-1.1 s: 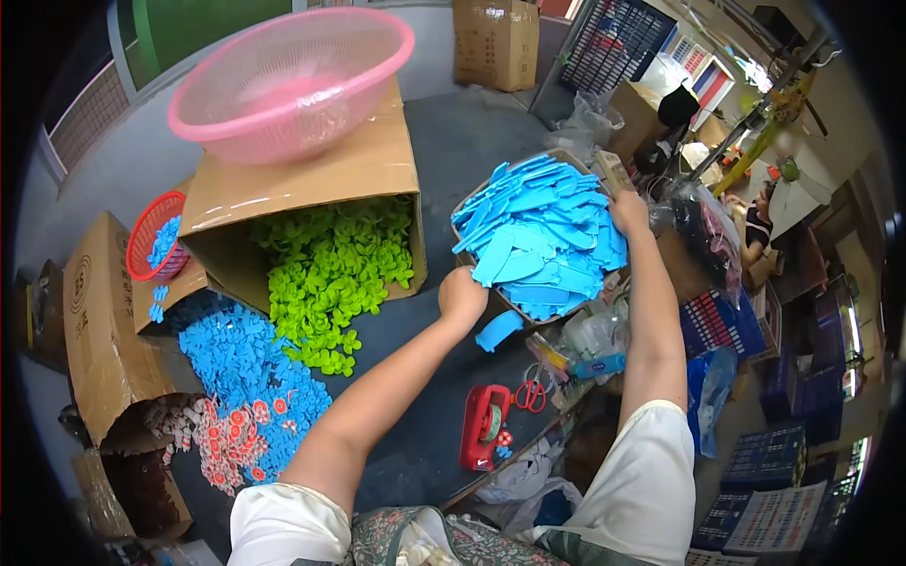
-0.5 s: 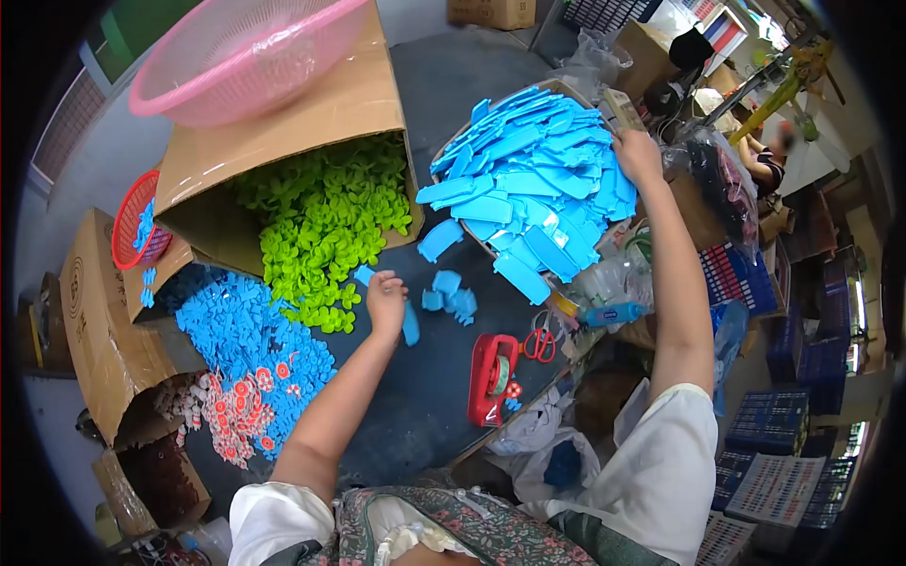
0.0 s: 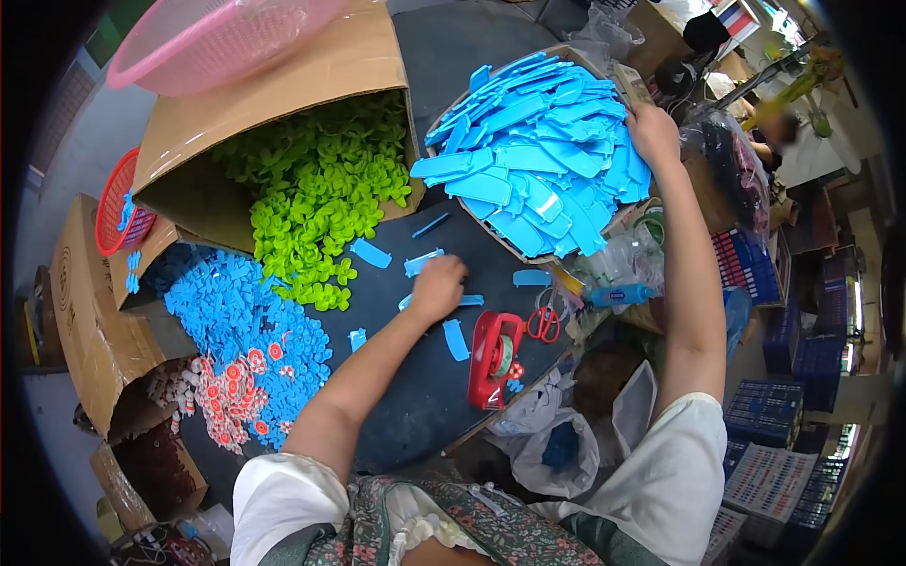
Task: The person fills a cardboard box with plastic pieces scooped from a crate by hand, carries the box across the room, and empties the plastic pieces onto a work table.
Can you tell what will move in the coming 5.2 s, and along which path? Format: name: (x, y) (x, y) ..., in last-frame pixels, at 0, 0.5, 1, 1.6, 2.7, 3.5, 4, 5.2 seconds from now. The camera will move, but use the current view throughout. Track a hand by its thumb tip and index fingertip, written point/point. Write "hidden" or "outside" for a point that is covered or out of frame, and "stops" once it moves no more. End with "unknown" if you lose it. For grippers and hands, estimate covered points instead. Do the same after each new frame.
small cardboard box: (539, 157) (533, 161) (534, 167) (530, 171) (537, 184) (531, 199) (528, 212) (519, 204)
heap of long flat blue plastic pieces: (539, 156) (533, 162) (534, 167) (533, 171) (544, 184) (450, 268) (423, 281) (463, 259)
heap of green plastic leaves: (323, 195) (323, 195) (323, 195) (323, 195) (323, 195) (323, 195) (323, 195) (296, 265)
left hand: (454, 283)/(461, 263) (435, 289)/(429, 254) (481, 285)/(485, 274) (433, 292)/(439, 272) (532, 202)/(503, 147) (452, 287)/(451, 267) (366, 295)/(366, 291) (266, 435)/(277, 430)

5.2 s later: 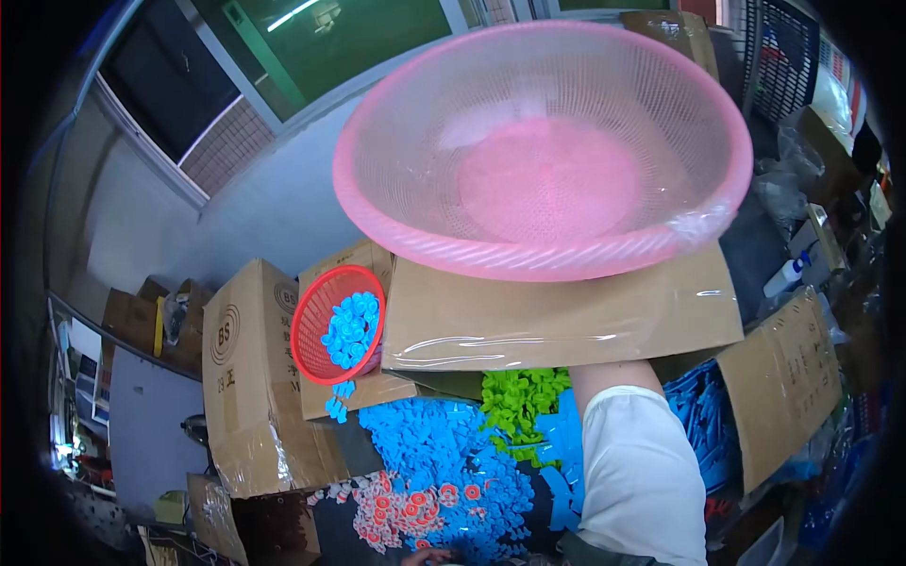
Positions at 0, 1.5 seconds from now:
heap of green plastic leaves: (524, 403) (419, 545)
left hand: (436, 553)/(449, 551) outside
right hand: (531, 220)/(544, 189) outside/(431, 565)

